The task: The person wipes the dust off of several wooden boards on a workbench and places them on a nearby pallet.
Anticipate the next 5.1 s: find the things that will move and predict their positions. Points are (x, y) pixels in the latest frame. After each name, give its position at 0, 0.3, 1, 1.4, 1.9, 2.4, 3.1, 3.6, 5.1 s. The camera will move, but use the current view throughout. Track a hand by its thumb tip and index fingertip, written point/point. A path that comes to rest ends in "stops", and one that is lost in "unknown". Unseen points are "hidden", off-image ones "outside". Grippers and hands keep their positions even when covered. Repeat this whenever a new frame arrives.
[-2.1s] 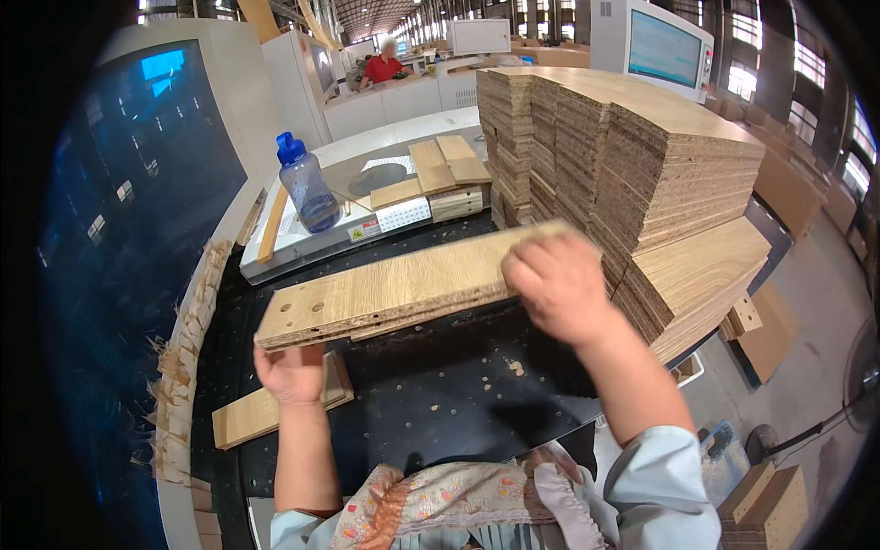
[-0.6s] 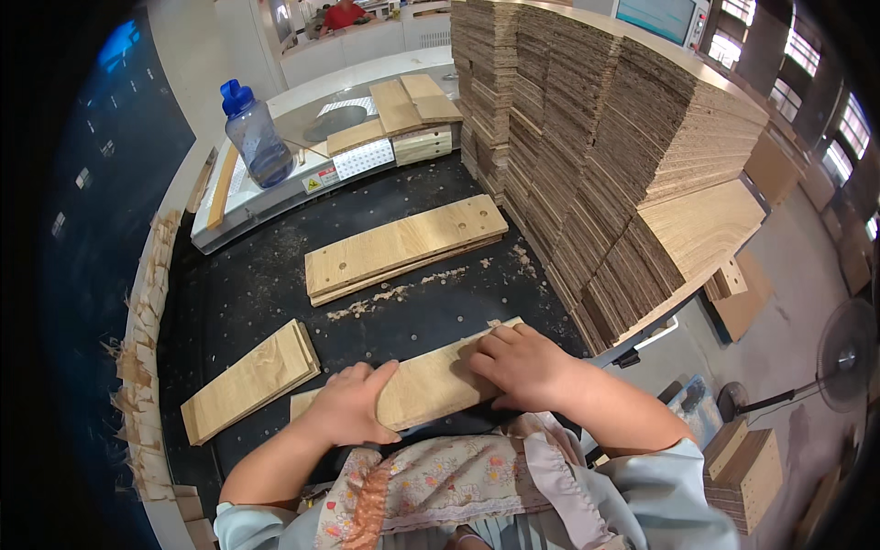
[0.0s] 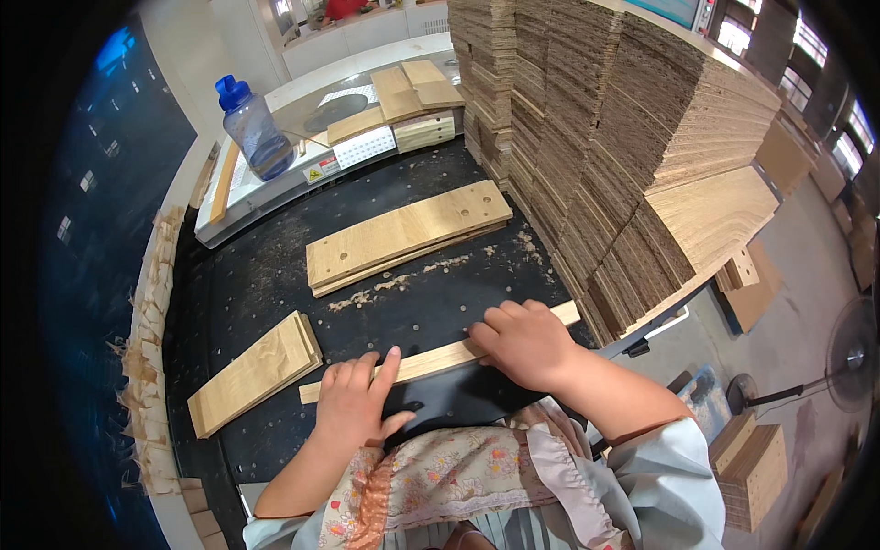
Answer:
pair of drilled wooden boards: (440, 359) (441, 370) (299, 224) (334, 256) (836, 264) (795, 234) (762, 245) (753, 261) (753, 261)
stack of four drilled wooden boards: (408, 235) (408, 235) (408, 235) (408, 235) (408, 235) (408, 235) (408, 235) (407, 209) (356, 226)
left hand: (406, 417)/(397, 353) (394, 401)/(385, 377) (367, 319)/(339, 288) (438, 339)/(400, 298) (594, 420)/(627, 359) (482, 337)/(479, 339) (459, 323)/(464, 291) (388, 279)/(378, 219) (312, 274)/(297, 253)
right hand: (487, 356)/(486, 342) (501, 365)/(497, 350) (427, 387)/(453, 297) (451, 367)/(490, 285) (667, 406)/(747, 341) (748, 296)/(771, 282) (739, 268)/(757, 249) (622, 474)/(615, 466) (493, 209)/(506, 194)

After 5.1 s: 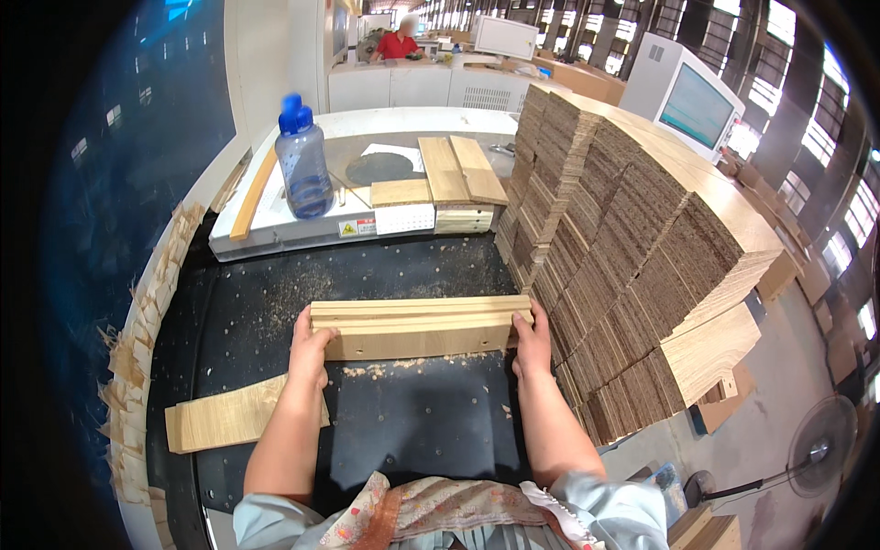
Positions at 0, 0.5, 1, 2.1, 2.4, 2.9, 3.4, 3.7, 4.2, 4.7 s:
stack of four drilled wooden boards: (421, 324) (423, 324) (422, 325) (424, 330) (428, 337) (429, 345) (429, 353) (428, 354) (424, 345) (420, 349)
left hand: (331, 331)/(317, 303) (331, 328)/(313, 302) (394, 349)/(395, 300) (407, 353)/(395, 297) (408, 336)/(396, 295) (404, 349)/(395, 295) (398, 355)/(395, 294) (397, 362)/(397, 298) (396, 352)/(398, 298) (398, 349)/(400, 298)
right hand: (516, 312)/(527, 298) (517, 319)/(523, 296) (443, 352)/(445, 303) (456, 355)/(451, 352) (456, 367)/(456, 362) (457, 375)/(456, 370) (459, 394)/(448, 384) (441, 399)/(428, 372) (455, 335)/(452, 300) (453, 334)/(444, 328)

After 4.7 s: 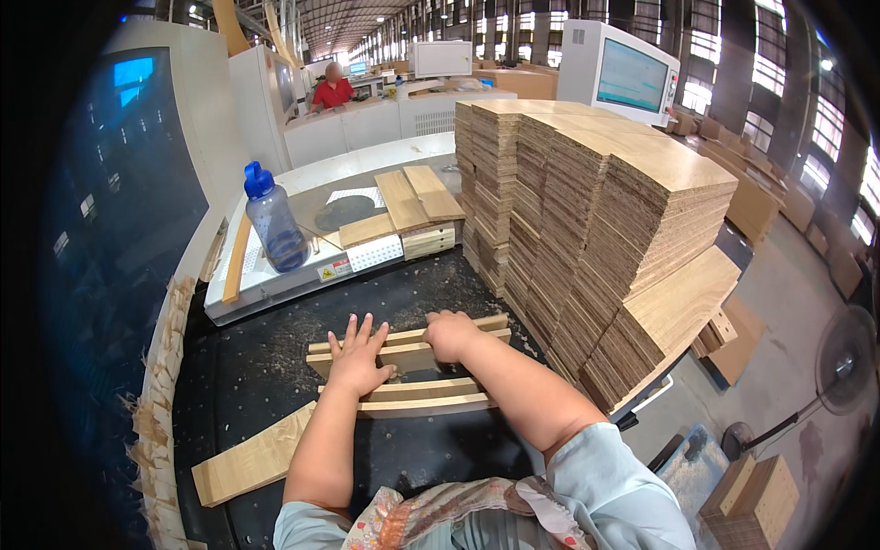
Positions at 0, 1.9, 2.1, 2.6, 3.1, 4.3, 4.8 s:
stack of four drilled wooden boards: (411, 367) (424, 385) (426, 391) (443, 407) (451, 413) (394, 336) (339, 343)
left hand: (393, 372)/(384, 325) (404, 392)/(397, 349) (391, 417)/(390, 367) (408, 439)/(415, 387) (432, 444)/(434, 392) (424, 406)/(398, 366) (417, 420)/(401, 384)
right hand: (440, 348)/(431, 345) (460, 412)/(442, 362) (474, 407)/(468, 373) (495, 417)/(484, 386) (494, 422)/(483, 392) (433, 422)/(438, 359) (443, 373)/(449, 312)

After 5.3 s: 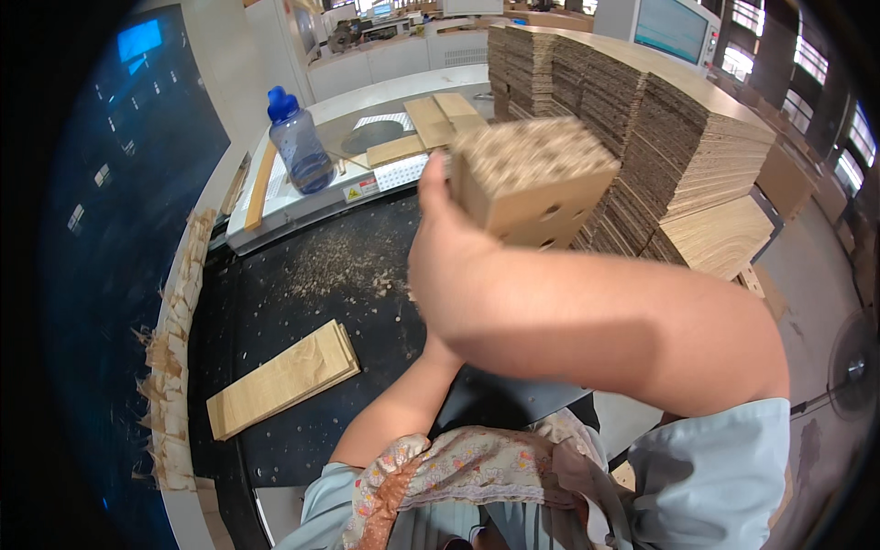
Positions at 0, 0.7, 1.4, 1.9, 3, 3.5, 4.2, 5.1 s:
stack of four drilled wooden boards: (525, 199) (458, 229) (483, 223) (750, 314) (647, 497) (637, 502) (642, 500) hidden
left hand: (513, 300)/(473, 246) (490, 303)/(455, 261) (500, 322)/(478, 279) (664, 348)/(645, 272) (450, 354)/(449, 368) (465, 357)/(459, 365) (471, 382)/(466, 385) (503, 387)/(517, 376)
right hand: (472, 307)/(459, 264) (509, 326)/(527, 274) (515, 346)/(518, 295) (653, 403)/(690, 322) (640, 492)/(622, 487) (629, 502)/(619, 492) (518, 431)/(513, 436) (637, 403)/(638, 394)

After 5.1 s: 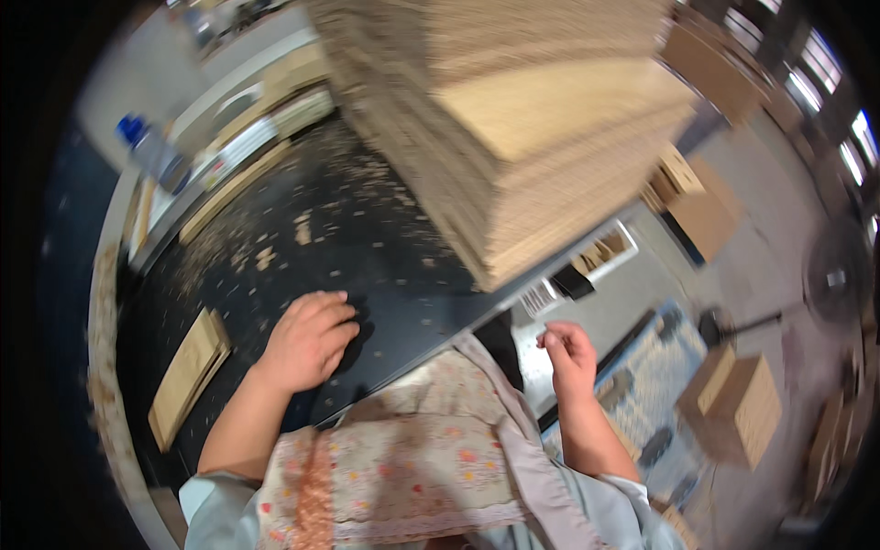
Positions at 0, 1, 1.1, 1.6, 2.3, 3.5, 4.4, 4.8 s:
pair of drilled wooden boards: (234, 190) (234, 190) (234, 190) (241, 200) (240, 256) (272, 351) (176, 388) (174, 387)
yellow air blow gun with coiled hose: hidden hidden hidden hidden hidden (278, 482) (278, 482) (308, 473)
left hand: (343, 346)/(353, 331) (200, 258)/(191, 253) (199, 253)/(190, 250) (194, 245)/(195, 248) (186, 307)/(176, 305) (252, 400)/(231, 376) (316, 479)/(320, 477) (311, 469)/(306, 471)
right hand: (542, 340)/(541, 329) (320, 213)/(321, 196) (318, 193)/(321, 175) (310, 151)/(316, 148) (371, 213)/(377, 203) (365, 349)/(309, 296) (206, 389)/(174, 352) (207, 394)/(173, 356)

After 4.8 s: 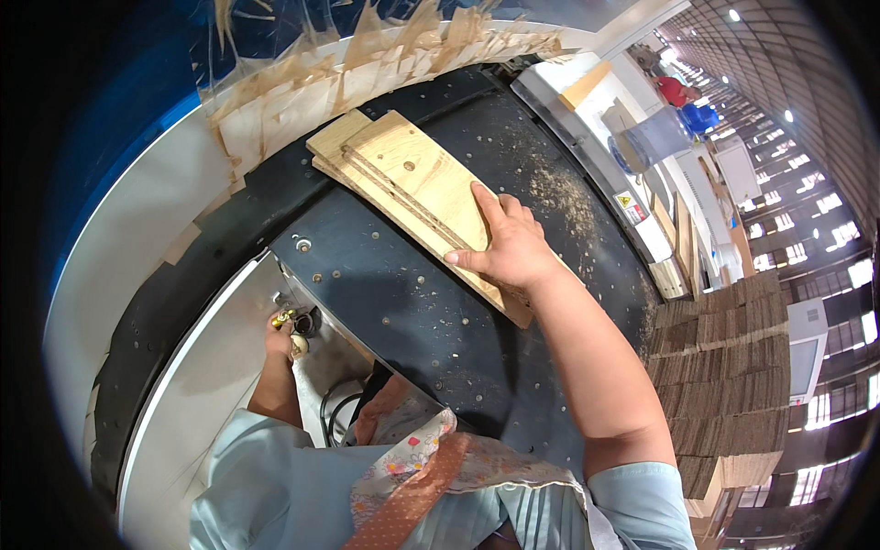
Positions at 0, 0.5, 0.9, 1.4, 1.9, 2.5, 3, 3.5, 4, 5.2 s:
pair of drilled wooden boards: (443, 197) (467, 214) (473, 215) (470, 217) (479, 225) (486, 234) (486, 233) (485, 234) stops
yellow air blow gun with coiled hose: (282, 318) (245, 333) (283, 381) (339, 449) hidden hidden (455, 399) (470, 371) (400, 376) (404, 145)
left hand: (290, 321)/(281, 311) (258, 342)/(275, 332) (291, 397)/(281, 394) (341, 463)/(330, 447) (412, 423)/(419, 406) (425, 424)/(428, 414) (430, 407)/(425, 393) (454, 375)/(448, 363) (387, 397)/(378, 363) (408, 172)/(388, 138)
right hand: (452, 265)/(477, 188) (445, 259)/(474, 186) (442, 260)/(469, 186) (443, 260)/(470, 187) (437, 260)/(467, 184) (436, 260)/(464, 185) (436, 261)/(463, 185) (436, 262)/(463, 185) (435, 262)/(462, 186) (429, 258)/(458, 184)

